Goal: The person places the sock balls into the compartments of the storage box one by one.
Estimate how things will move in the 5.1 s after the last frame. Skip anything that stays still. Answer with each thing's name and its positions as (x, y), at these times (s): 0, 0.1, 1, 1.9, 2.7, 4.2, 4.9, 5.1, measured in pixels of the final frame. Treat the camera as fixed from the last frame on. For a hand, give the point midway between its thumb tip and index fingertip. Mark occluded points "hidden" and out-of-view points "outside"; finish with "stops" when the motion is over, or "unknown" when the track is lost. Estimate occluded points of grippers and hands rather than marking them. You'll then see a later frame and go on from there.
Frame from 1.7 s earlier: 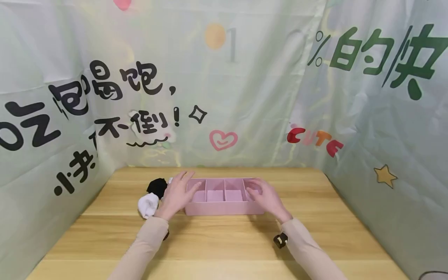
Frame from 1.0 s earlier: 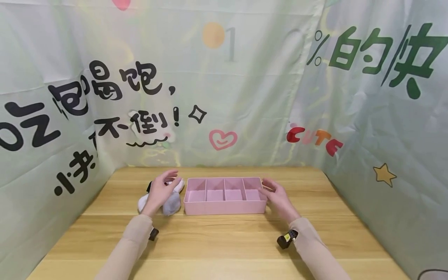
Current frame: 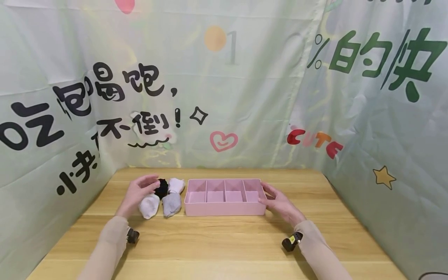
white sock ball: (149, 206) (149, 206) (149, 206) (150, 208) (155, 199) (180, 187) (186, 186) (188, 185)
left hand: (161, 181) (159, 182) (154, 197) (156, 201) (159, 193) (186, 179) (193, 179) (195, 178)

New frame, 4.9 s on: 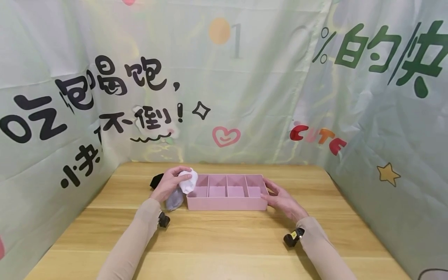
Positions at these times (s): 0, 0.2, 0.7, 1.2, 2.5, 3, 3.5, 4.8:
white sock ball: (188, 181) (190, 181) (195, 181) (198, 184) (199, 190) stops
left hand: (195, 174) (197, 174) (202, 174) (204, 176) (189, 174) (182, 178) (178, 186) (179, 194)

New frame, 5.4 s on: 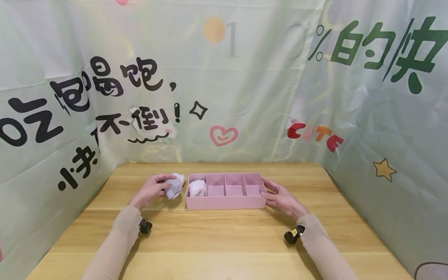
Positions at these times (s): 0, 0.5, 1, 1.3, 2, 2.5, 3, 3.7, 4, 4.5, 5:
gray sock ball: (174, 188) (178, 180) (189, 179) (196, 179) (209, 182) (212, 184) (215, 190) stops
left hand: (177, 183) (180, 175) (195, 174) (203, 174) (216, 178) (220, 178) (220, 178) (219, 178) (212, 175) (197, 173) (182, 174)

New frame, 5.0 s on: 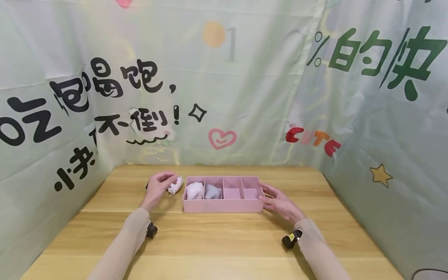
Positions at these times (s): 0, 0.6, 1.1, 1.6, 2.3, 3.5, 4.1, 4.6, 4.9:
black sock ball: (156, 185) (156, 185) (156, 185) (157, 185) (157, 186) (157, 188) (155, 182) (160, 178) (166, 176)
left hand: (180, 176) (164, 174) (160, 175) (163, 179) (165, 181) (164, 183) (163, 177) (166, 172) (172, 169)

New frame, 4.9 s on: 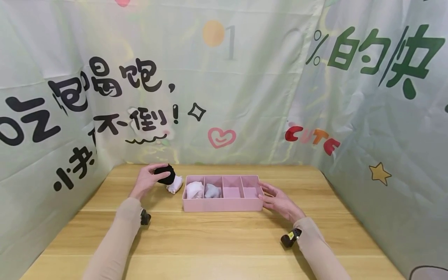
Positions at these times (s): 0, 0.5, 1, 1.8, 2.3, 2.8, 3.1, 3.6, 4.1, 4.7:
black sock ball: (165, 175) (177, 174) (183, 174) (196, 177) (202, 180) (209, 181) (214, 183) (219, 182) (224, 183) (226, 183)
left hand: (171, 169) (183, 168) (189, 168) (203, 171) (209, 175) (217, 177) (222, 178) (226, 177) (231, 177) (231, 179)

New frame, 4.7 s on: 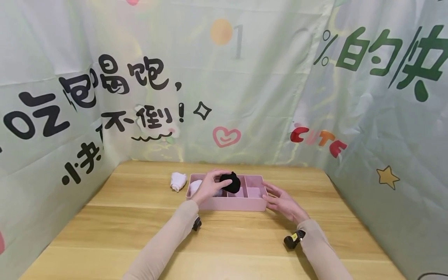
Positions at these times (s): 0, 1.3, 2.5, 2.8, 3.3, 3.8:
left hand: (236, 178) (232, 175) (211, 172) (207, 170) (195, 171) (185, 172)

